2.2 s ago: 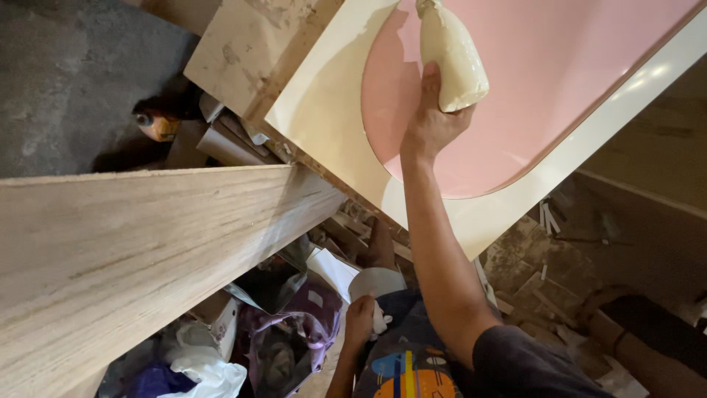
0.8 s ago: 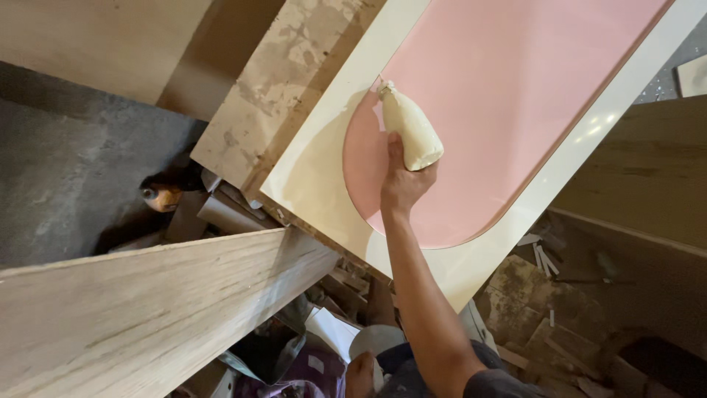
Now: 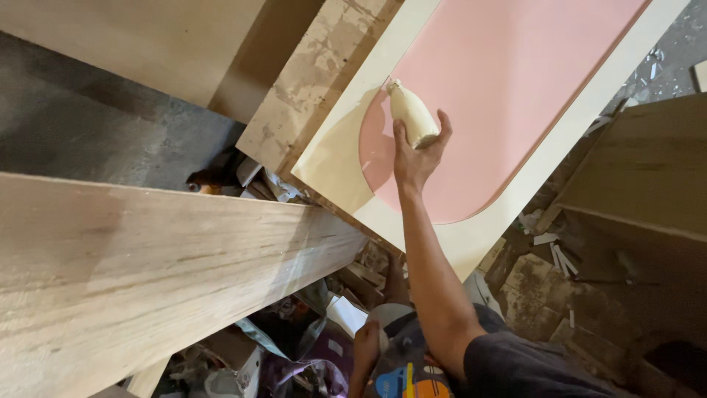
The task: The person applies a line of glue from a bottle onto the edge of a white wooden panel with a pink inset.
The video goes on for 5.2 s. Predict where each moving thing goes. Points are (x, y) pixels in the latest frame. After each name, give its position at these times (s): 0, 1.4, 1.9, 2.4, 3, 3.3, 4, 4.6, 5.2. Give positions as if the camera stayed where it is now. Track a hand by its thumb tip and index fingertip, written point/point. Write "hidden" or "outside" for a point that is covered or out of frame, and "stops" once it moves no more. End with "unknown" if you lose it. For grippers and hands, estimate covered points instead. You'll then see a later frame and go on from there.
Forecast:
cream plastic glue bottle: (412, 114) (400, 124) (399, 126) (404, 115) (391, 134) (386, 143) (380, 160) (382, 177) (387, 186)
small crumpled whitish rag: (382, 341) (380, 327) (377, 330) (375, 329) (374, 327) (374, 327) (377, 332) (381, 335) (386, 333)
left hand: (375, 323)/(376, 337) (368, 303)/(376, 315) (366, 306)/(371, 325) (364, 305)/(369, 322) (363, 304)/(364, 325) (363, 306)/(366, 325) (366, 310)/(371, 326) (369, 313)/(377, 326) (374, 311)/(382, 324)
right hand: (401, 123)/(437, 114) (395, 120)/(406, 117) (395, 126)/(399, 124) (399, 115)/(405, 120) (388, 134)/(397, 146) (381, 144)/(390, 152) (374, 168)/(381, 166) (372, 187)/(381, 178) (383, 195)/(388, 183)

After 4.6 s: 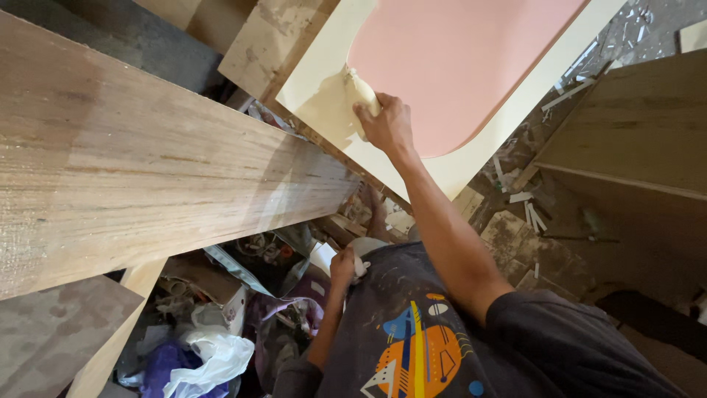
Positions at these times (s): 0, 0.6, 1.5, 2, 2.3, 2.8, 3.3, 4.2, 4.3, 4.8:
cream plastic glue bottle: (363, 99) (369, 111) (376, 123) (372, 107) (373, 99) (448, 81) (509, 126) (513, 107) stops
small crumpled whitish rag: (359, 266) (363, 265) (374, 264) (374, 263) (373, 262) (366, 261) (401, 261) (445, 260) stops
left hand: (348, 246)/(355, 259) (353, 245)/(360, 257) (363, 247)/(369, 255) (362, 245)/(370, 256) (361, 244)/(366, 261) (354, 246)/(360, 253) (388, 252)/(390, 255) (430, 251)/(431, 256) stops
right hand: (353, 109)/(363, 102) (364, 119)/(370, 109) (371, 137)/(379, 115) (367, 121)/(378, 97) (371, 107)/(382, 108) (461, 95)/(441, 75) (525, 138)/(515, 102) (518, 117)/(510, 90) stops

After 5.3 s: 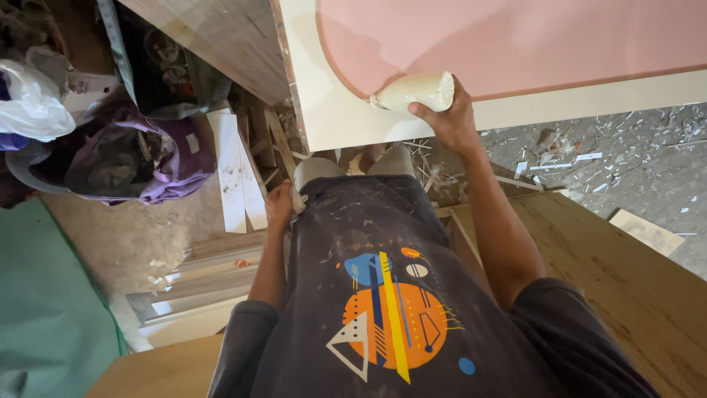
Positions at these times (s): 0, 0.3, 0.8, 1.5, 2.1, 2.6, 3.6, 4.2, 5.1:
cream plastic glue bottle: (415, 93) (410, 93) (404, 90) (374, 68) (349, 38) (333, 25) outside (328, 9) (339, 50)
small crumpled whitish rag: (298, 200) (298, 202) (297, 201) (293, 198) (278, 178) (250, 167) (218, 149) (224, 155) (250, 167)
left hand: (290, 181)/(293, 188) (290, 182)/(292, 188) (287, 182)/(295, 193) (283, 178)/(287, 184) (268, 159)/(272, 166) (240, 146)/(246, 155) (211, 125)/(217, 135) (219, 132)/(224, 142) (246, 145)/(250, 154)
right hand: (405, 108)/(427, 86) (400, 107)/(424, 86) (400, 103)/(417, 81) (363, 79)/(390, 65) (336, 43)/(362, 34) (315, 26)/(348, 28) outside (308, 7)/(340, 20) (323, 52)/(354, 61)

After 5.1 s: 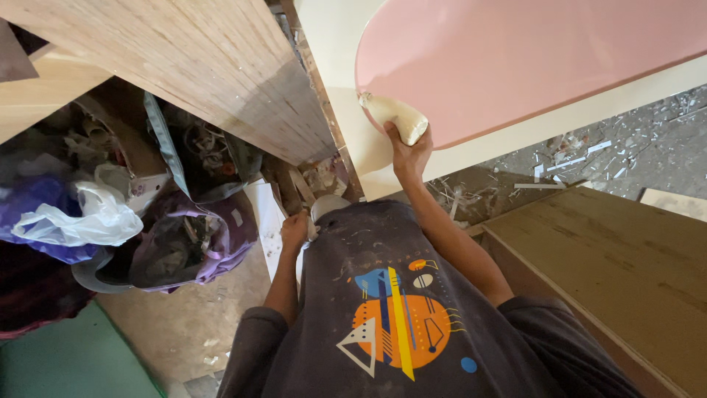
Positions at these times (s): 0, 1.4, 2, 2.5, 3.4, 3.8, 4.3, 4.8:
cream plastic glue bottle: (395, 116) (423, 133) (409, 113) (403, 97) (413, 69) (427, 152) (449, 166) (402, 85)
small crumpled whitish rag: (312, 229) (337, 238) (333, 239) (328, 240) (324, 240) (348, 191) (372, 192) (326, 244)
left hand: (307, 210)/(307, 217) (332, 220)/(332, 225) (328, 221)/(327, 225) (323, 220)/(324, 227) (313, 220)/(316, 238) (331, 170)/(333, 175) (379, 181)/(371, 175) (325, 233)/(323, 233)
right hand: (384, 121)/(408, 122) (413, 146)/(438, 132) (400, 123)/(423, 113) (393, 105)/(418, 98) (416, 70)/(425, 67) (444, 141)/(440, 142) (446, 173)/(459, 152) (396, 92)/(422, 84)

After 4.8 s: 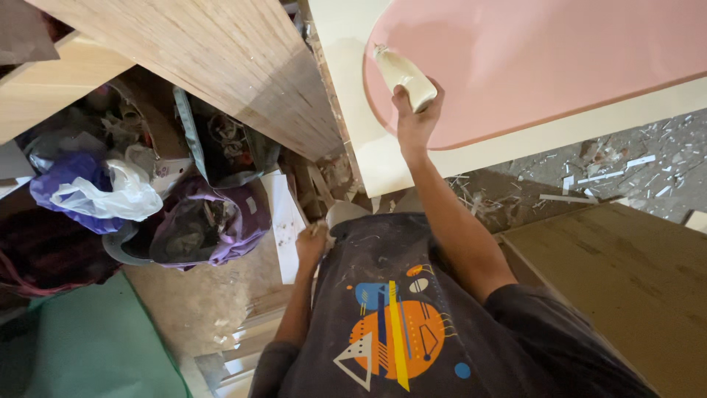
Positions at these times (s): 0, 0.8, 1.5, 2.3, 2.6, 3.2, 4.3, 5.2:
cream plastic glue bottle: (404, 77) (396, 76) (395, 79) (393, 100) (394, 105) (441, 187) (467, 104) (469, 116)
small crumpled whitish rag: (325, 235) (312, 248) (311, 248) (316, 243) (320, 241) (382, 200) (459, 237) (488, 248)
left hand: (324, 224)/(323, 225) (312, 232)/(309, 232) (311, 231)/(309, 233) (317, 229)/(312, 230) (319, 229)/(314, 229) (372, 184)/(376, 172) (440, 227)/(436, 231) (470, 241)/(481, 247)
right hand: (397, 85)/(426, 78) (384, 86)/(414, 80) (383, 90)/(414, 81) (383, 114)/(412, 104) (387, 122)/(416, 109) (449, 197)/(455, 168) (470, 105)/(484, 74) (475, 124)/(476, 96)

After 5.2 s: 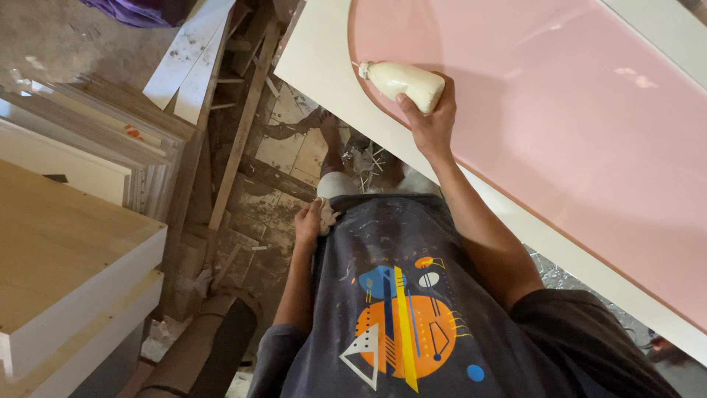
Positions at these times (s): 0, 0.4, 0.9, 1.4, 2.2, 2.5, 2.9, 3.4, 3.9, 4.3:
cream plastic glue bottle: (404, 85) (403, 85) (405, 92) (414, 105) (433, 118) (440, 119) (452, 119) (476, 127) (499, 143) (520, 157)
small crumpled whitish rag: (326, 217) (326, 215) (327, 214) (330, 214) (340, 220) (346, 223) (348, 223) (356, 231) (359, 235) (358, 244)
left hand: (319, 199)/(322, 211) (318, 199)/(325, 204) (321, 197)/(323, 203) (324, 196)/(324, 200) (336, 202)/(333, 207) (337, 207)/(343, 218) (340, 208)/(346, 218) (348, 216)/(353, 225) (354, 219)/(358, 226) (353, 231)/(352, 246)
right hand: (400, 95)/(426, 76) (399, 96)/(424, 77) (399, 104)/(425, 82) (405, 120)/(434, 91) (430, 136)/(455, 110) (438, 134)/(460, 113) (451, 136)/(470, 112) (479, 145)/(497, 121) (504, 159)/(521, 135) (522, 173)/(539, 149)

